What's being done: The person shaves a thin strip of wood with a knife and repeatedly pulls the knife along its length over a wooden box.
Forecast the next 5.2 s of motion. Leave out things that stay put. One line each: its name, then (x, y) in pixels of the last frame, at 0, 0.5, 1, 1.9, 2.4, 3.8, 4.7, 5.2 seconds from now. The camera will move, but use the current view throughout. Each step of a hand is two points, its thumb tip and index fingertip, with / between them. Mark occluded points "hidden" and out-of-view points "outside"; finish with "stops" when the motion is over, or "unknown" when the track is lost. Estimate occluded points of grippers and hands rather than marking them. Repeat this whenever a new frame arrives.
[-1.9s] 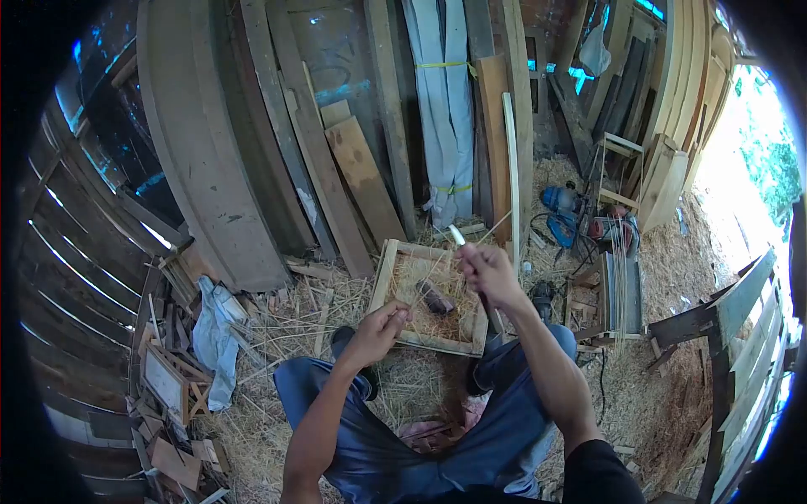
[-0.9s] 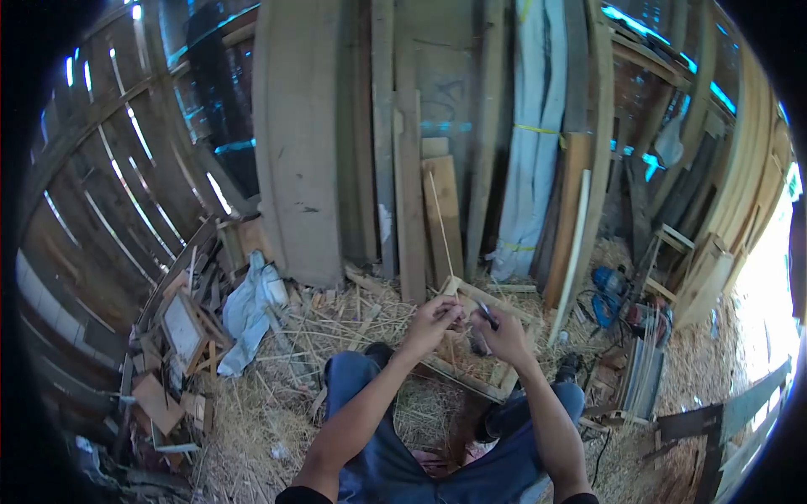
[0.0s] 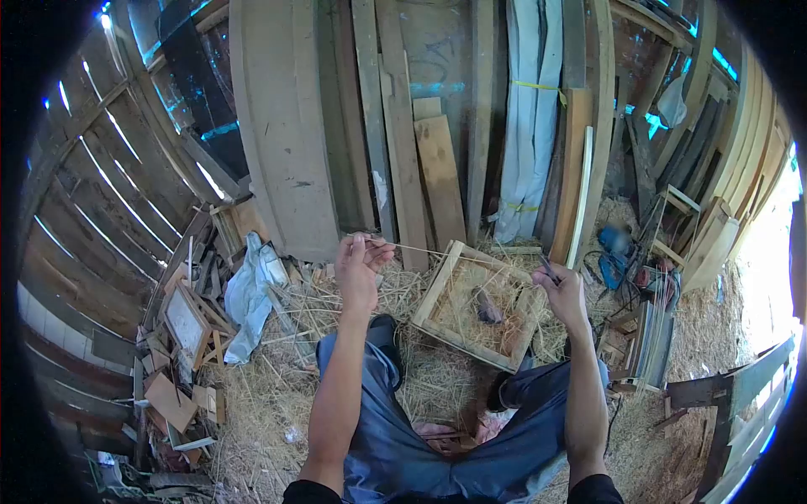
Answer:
knife with dark handle: (554, 277) (548, 283) (566, 275) (511, 305) (541, 291) (601, 288) (559, 292) (590, 288)
thin wood strip: (451, 257) (447, 265) (504, 264) (520, 265) (518, 275) (520, 282) (518, 286) (517, 276)
left hand: (358, 234)/(366, 233) (369, 240)/(355, 230) (463, 291)/(466, 278) (483, 297)/(486, 303) (485, 306)/(489, 311) (463, 309)/(464, 311) (478, 311)/(479, 313) (463, 305)/(463, 306)
right hand: (539, 271)/(539, 269) (536, 272)/(536, 268) (556, 260)/(556, 248) (501, 280)/(492, 289) (534, 263)/(524, 275) (614, 245)/(601, 252) (555, 253)/(542, 267) (606, 246)/(589, 248)

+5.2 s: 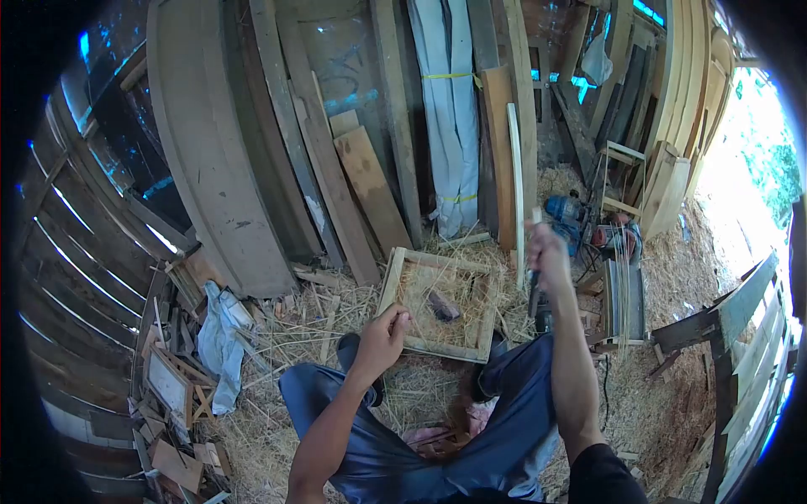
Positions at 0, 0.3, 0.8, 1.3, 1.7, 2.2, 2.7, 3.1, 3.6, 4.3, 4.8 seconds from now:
knife with dark handle: (536, 265) (494, 280) (501, 278) (538, 259) (470, 298) (514, 271) (485, 284) (473, 289) (454, 293) (445, 309) (481, 283)
thin wood strip: (454, 271) (458, 271) (459, 273) (451, 270) (456, 263) (445, 274) (421, 259) (415, 245) (437, 251) (455, 265) (451, 274)
left hand: (406, 312)/(407, 312) (418, 312)/(420, 308) (415, 313)/(415, 309) (402, 315)/(400, 310) (413, 309)/(414, 300) (417, 317)/(416, 311) (408, 296)/(412, 298) (402, 285)/(406, 285) (408, 293)/(404, 290) (414, 299)/(413, 296) (403, 305)/(402, 301)
right hand: (542, 219)/(526, 225) (485, 240)/(470, 252) (496, 238)/(479, 242) (546, 216)/(531, 222) (456, 263)/(439, 274) (520, 223)/(505, 233) (473, 260)/(467, 249) (457, 267)/(454, 264) (437, 262)/(428, 269) (429, 278)/(414, 287) (469, 253)/(457, 266)

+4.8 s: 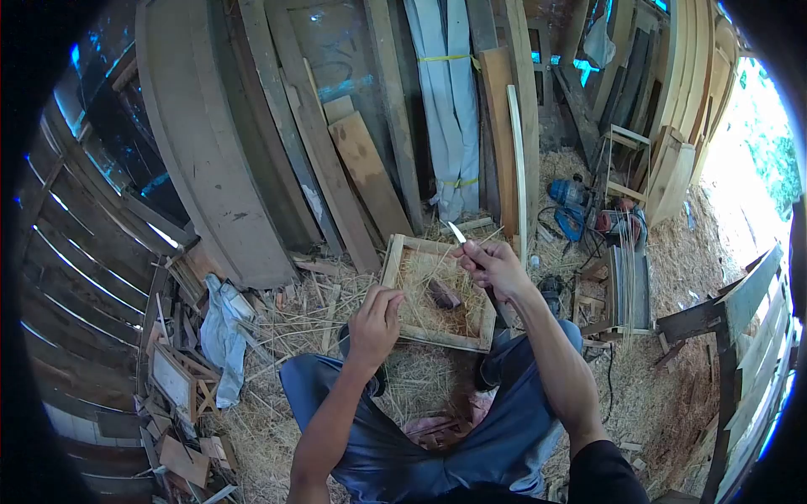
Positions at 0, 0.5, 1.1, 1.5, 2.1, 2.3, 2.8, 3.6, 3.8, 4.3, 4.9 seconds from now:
knife with dark handle: (480, 272) (483, 283) (490, 274) (522, 259) (489, 273) (527, 256) (462, 290) (457, 295) (470, 293) (494, 270) (512, 259)
thin wood strip: (449, 262) (439, 256) (450, 254) (440, 255) (455, 256) (442, 261) (458, 253) (461, 249) (463, 254) (452, 260) (440, 257)
left hand: (399, 295)/(398, 292) (392, 288)/(390, 282) (399, 288)/(398, 282) (378, 285)/(376, 281) (406, 290)/(405, 285) (387, 289)/(387, 285) (411, 289)/(410, 284) (414, 288)/(412, 281) (415, 291)/(414, 284) (410, 293)/(408, 287) (378, 287)/(377, 280)
right hand: (467, 240)/(455, 254) (468, 250)/(456, 249) (479, 233)/(464, 238) (522, 217)/(508, 213) (479, 233)/(466, 245) (528, 213)/(514, 216) (448, 251)/(436, 262) (441, 257)/(426, 267) (453, 254)/(441, 267) (479, 234)/(471, 247) (502, 218)/(497, 221)

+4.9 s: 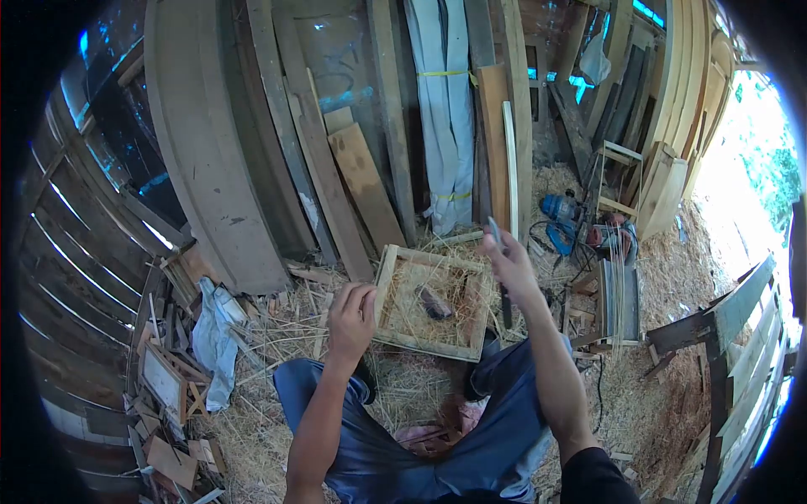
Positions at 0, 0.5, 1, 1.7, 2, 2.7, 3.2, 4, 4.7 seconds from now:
knife with dark handle: (502, 270) (489, 271) (437, 306) (432, 302) (437, 304) (449, 297) (485, 285) (437, 314) (487, 276)
thin wood strip: (432, 266) (419, 256) (325, 210) (404, 243) (448, 232) (453, 244) (453, 266) (445, 252) (431, 273)
left hand: (372, 293)/(371, 287) (367, 274)/(365, 266) (386, 258)/(394, 251) (391, 274)/(395, 271) (406, 286)/(407, 286) (402, 298)/(406, 300) (397, 313)/(398, 316) (402, 298)/(402, 296) (383, 304)/(384, 303)
right hand: (493, 231)/(489, 233) (476, 236)/(472, 241) (418, 268)/(413, 275) (416, 275)/(403, 269) (416, 275)/(406, 276) (429, 265)/(420, 277) (471, 251)/(460, 262) (422, 287)/(410, 284) (476, 244)/(463, 251)

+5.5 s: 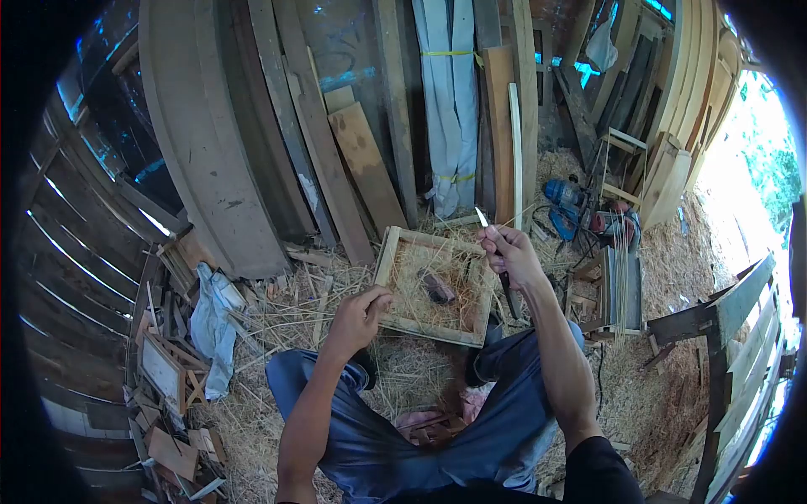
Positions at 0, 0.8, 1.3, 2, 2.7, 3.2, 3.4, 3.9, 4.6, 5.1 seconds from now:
knife with dark handle: (499, 262) (441, 298) (443, 302) (465, 277) (473, 268) (449, 294) (450, 290) (500, 258) (489, 268) (535, 256)
thin wood strip: (446, 258) (466, 227) (471, 229) (456, 239) (455, 247) (461, 236) (462, 233) (444, 265) (455, 254) (404, 257)
left hand: (392, 293)/(390, 293) (404, 285)/(407, 287) (408, 285)/(409, 283) (400, 291)/(402, 291) (396, 293)/(397, 294) (403, 290)/(404, 284) (406, 289)/(407, 286) (391, 298)/(392, 298) (398, 298)/(397, 298) (362, 299)/(363, 301)
right hand: (489, 224)/(478, 234) (423, 265)/(412, 271) (428, 266)/(416, 276) (451, 244)/(439, 253) (463, 232)/(452, 242) (433, 257)/(421, 268) (435, 254)/(424, 265) (491, 221)/(481, 230) (477, 229)/(466, 239) (526, 210)/(517, 220)

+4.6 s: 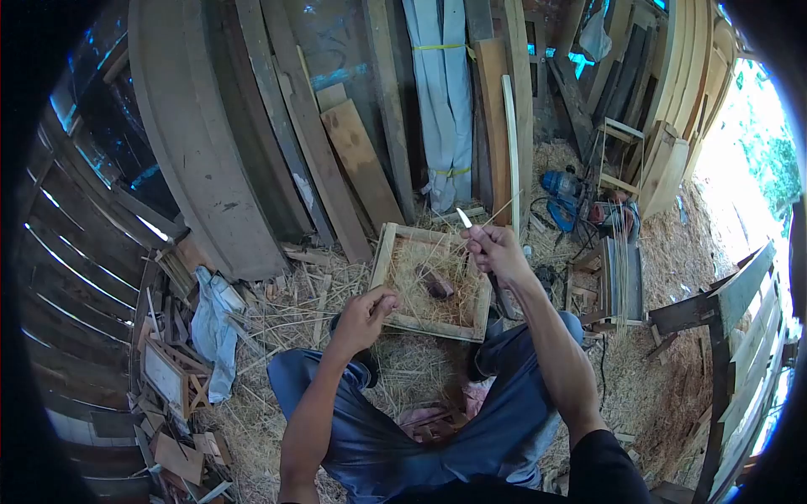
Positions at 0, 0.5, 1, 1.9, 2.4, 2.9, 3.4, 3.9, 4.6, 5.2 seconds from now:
knife with dark handle: (487, 262) (533, 249) (459, 247) (465, 269) (435, 279) (437, 284) (440, 270) (460, 264) (484, 258) (500, 253)
thin wood strip: (451, 249) (400, 254) (355, 190) (347, 249) (363, 260) (346, 215) (426, 245) (468, 224) (461, 237) (449, 255)
left hand: (395, 296)/(395, 296) (359, 298)/(361, 300) (386, 258)/(389, 255) (299, 236)/(296, 231) (304, 239)/(302, 235) (380, 242)/(376, 227) (392, 251)/(394, 245) (411, 272)/(409, 266) (391, 277)/(389, 275) (383, 283)/(382, 282)
right hand: (473, 223)/(463, 234) (522, 202)/(514, 213) (445, 234)/(450, 230) (447, 268)/(447, 265) (416, 271)/(417, 263) (407, 264)/(408, 264) (429, 244)/(417, 231) (450, 233)/(435, 242) (481, 225)/(459, 234) (493, 220)/(476, 230)

